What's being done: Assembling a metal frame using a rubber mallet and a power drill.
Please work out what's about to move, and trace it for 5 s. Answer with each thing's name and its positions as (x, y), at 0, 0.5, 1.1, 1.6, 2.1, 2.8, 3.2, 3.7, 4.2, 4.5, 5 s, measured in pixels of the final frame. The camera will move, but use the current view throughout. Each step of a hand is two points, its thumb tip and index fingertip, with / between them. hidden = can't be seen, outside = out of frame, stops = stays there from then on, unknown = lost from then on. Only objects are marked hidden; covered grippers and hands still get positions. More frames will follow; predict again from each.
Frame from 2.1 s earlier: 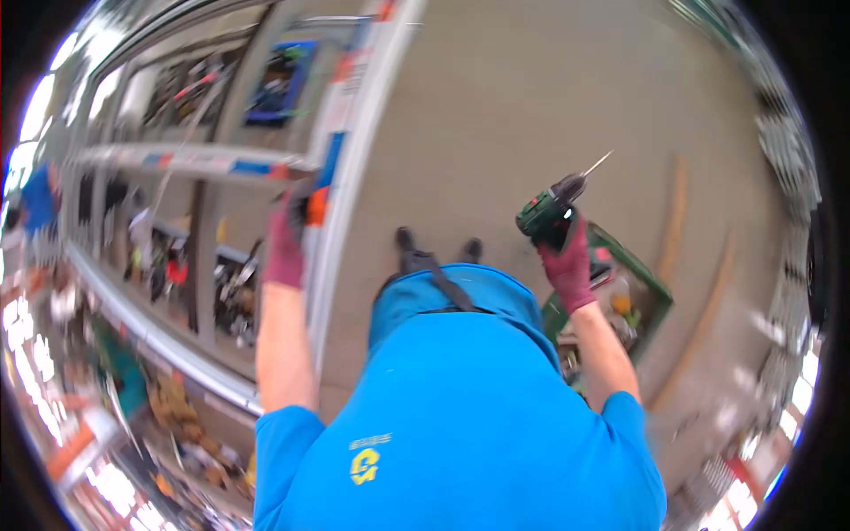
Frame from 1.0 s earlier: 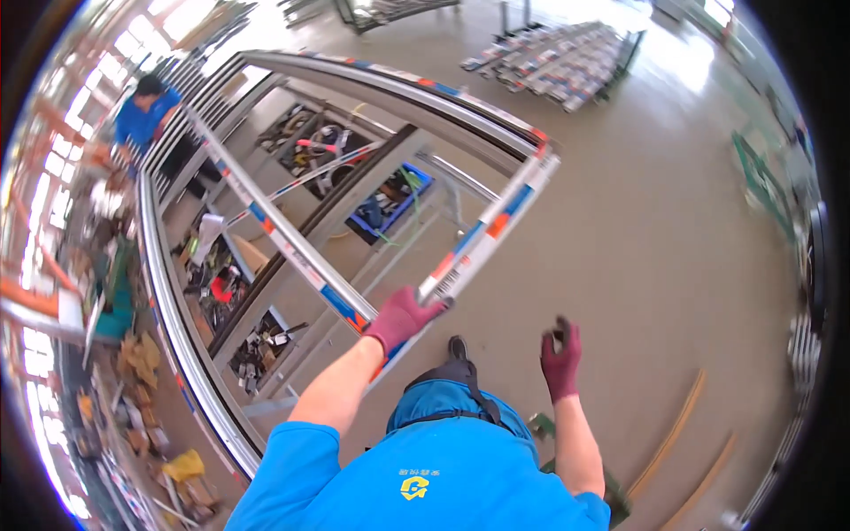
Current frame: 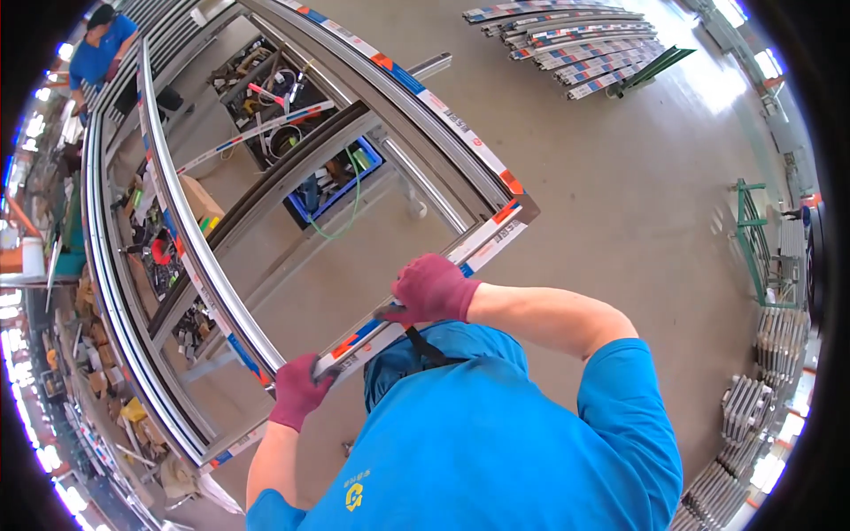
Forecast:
short aluminum strip with printed film: (379, 320) (398, 306) (398, 304) (371, 309) (268, 423) (224, 449) (230, 435) (231, 433) (231, 391) (321, 249) (355, 138)
left hand: (336, 372)/(319, 362) (332, 364)/(320, 361) (342, 357)/(324, 360) (350, 350)/(322, 351) (307, 391)/(281, 385) (244, 431)/(233, 429) (240, 435)/(230, 435) (237, 435)/(228, 436) (233, 432)/(200, 429) (279, 389)/(240, 379) (284, 375)/(254, 369)
right hand: (386, 317)/(417, 300) (408, 302)/(432, 281) (427, 285)/(452, 259) (423, 262)/(445, 234) (326, 377)/(327, 355) (259, 422)/(247, 413) (258, 427)/(250, 417) (261, 430)/(252, 418) (285, 379)/(269, 362) (409, 260)/(407, 235) (453, 167)/(446, 148)

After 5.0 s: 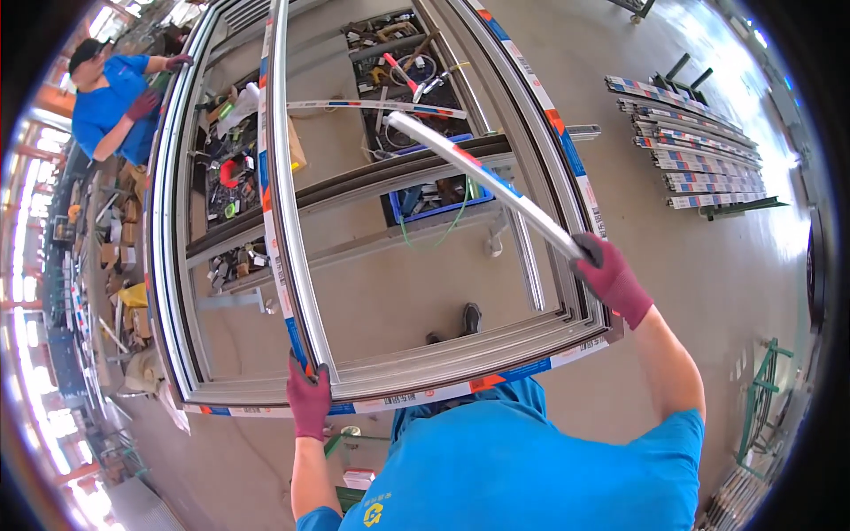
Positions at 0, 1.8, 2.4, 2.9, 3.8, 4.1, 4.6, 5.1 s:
short aluminum strip with printed film: (498, 186) (347, 515) (398, 525) stops
left hand: (321, 368)/(293, 350) (372, 498)/(369, 473) (412, 511)/(411, 513) (374, 487)/(360, 495) (590, 280)/(562, 269) (592, 289)/(565, 280) (559, 204)/(535, 218) (544, 198)/(537, 224)
right hand: (575, 263)/(575, 239) (419, 474)/(391, 467) (453, 400)/(418, 393) (463, 405)/(426, 390) (662, 245)/(654, 232) (642, 160)/(630, 149) (581, 61)/(567, 57) (577, 73)/(565, 73)

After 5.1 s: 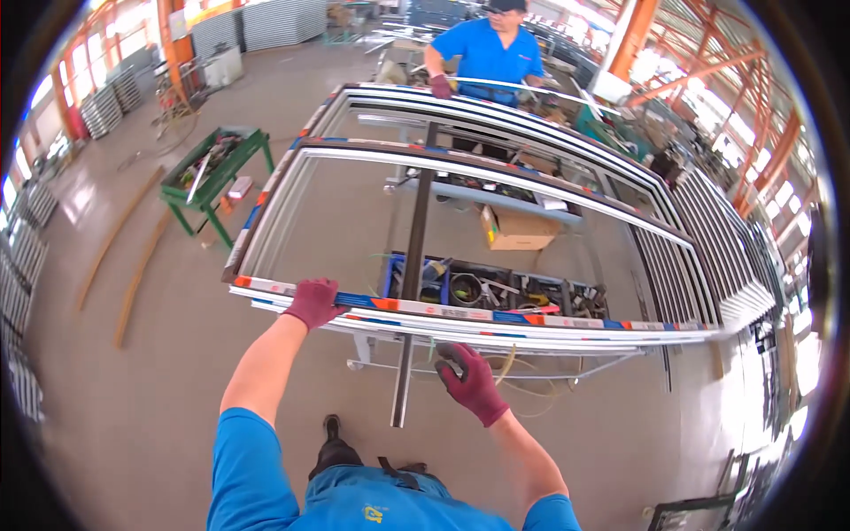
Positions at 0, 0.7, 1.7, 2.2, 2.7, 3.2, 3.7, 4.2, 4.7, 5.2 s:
long aluminum strip with printed film: (531, 88) (531, 88) (531, 88) (531, 88) (531, 88) (420, 109) (409, 142) (392, 141) (429, 136) (432, 132)
left hand: (346, 310)/(330, 294) (249, 279)/(255, 252) (291, 127)/(302, 115) (347, 75)/(355, 62) (364, 91)/(370, 92) (357, 116)/(367, 119) (360, 148)/(365, 156) (331, 154)/(336, 159) (318, 161)/(329, 159) (315, 165)/(326, 159)
right hand: (442, 366)/(443, 351) (343, 285)/(350, 281) (325, 202)/(336, 195) (362, 125)/(374, 119) (396, 143)/(406, 138) (400, 120)/(412, 113) (421, 152)/(432, 147) (410, 156)/(420, 148) (406, 158)/(414, 156) (409, 163)/(413, 161)

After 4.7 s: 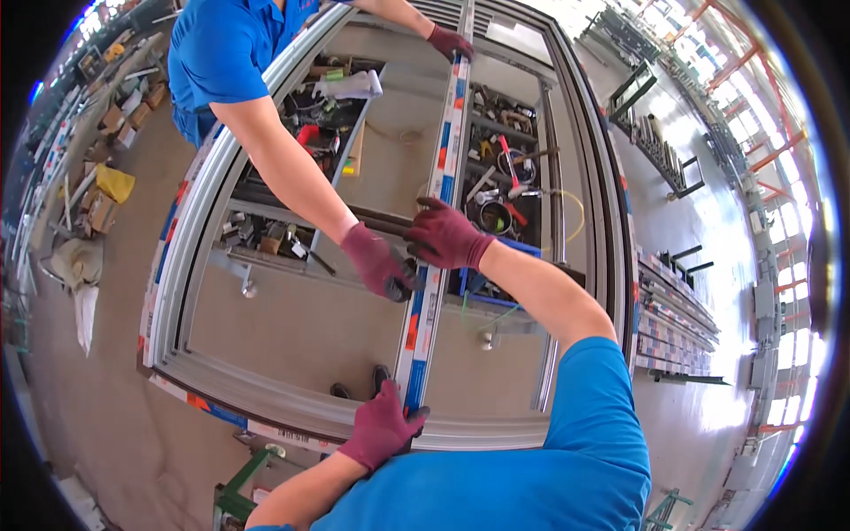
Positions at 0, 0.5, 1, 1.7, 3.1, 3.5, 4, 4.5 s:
long aluminum strip with printed film: (434, 199) (415, 187) (419, 244) stops
left hand: (427, 412)/(395, 395) (421, 417)/(389, 400) (352, 483)/(318, 473) outside outside (318, 490)/(304, 480) (309, 302)/(281, 286) (335, 259)/(315, 256)
right hand: (415, 252)/(412, 238) (404, 249)/(399, 242) (439, 190)/(435, 177) (450, 269)/(445, 240) (442, 324)/(442, 297) (433, 408)/(433, 377) (424, 444)/(432, 407) (435, 451)/(457, 426)

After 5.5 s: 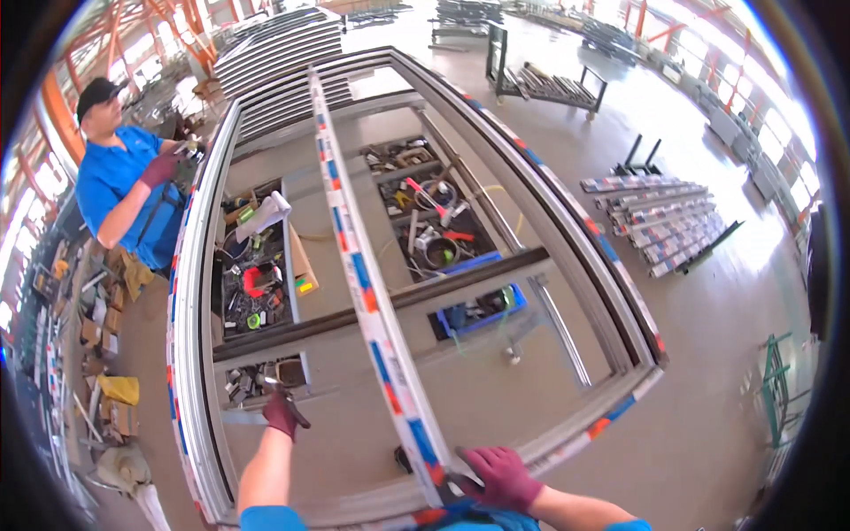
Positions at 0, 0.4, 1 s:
rubber mallet with black handle: (284, 400) (427, 482) (709, 343)
left hand: (282, 392)/(282, 396) (407, 461)/(392, 446) (712, 358)/(713, 334)
right hand: (458, 482)/(461, 455) (621, 469)/(625, 442) (711, 340)/(701, 337)

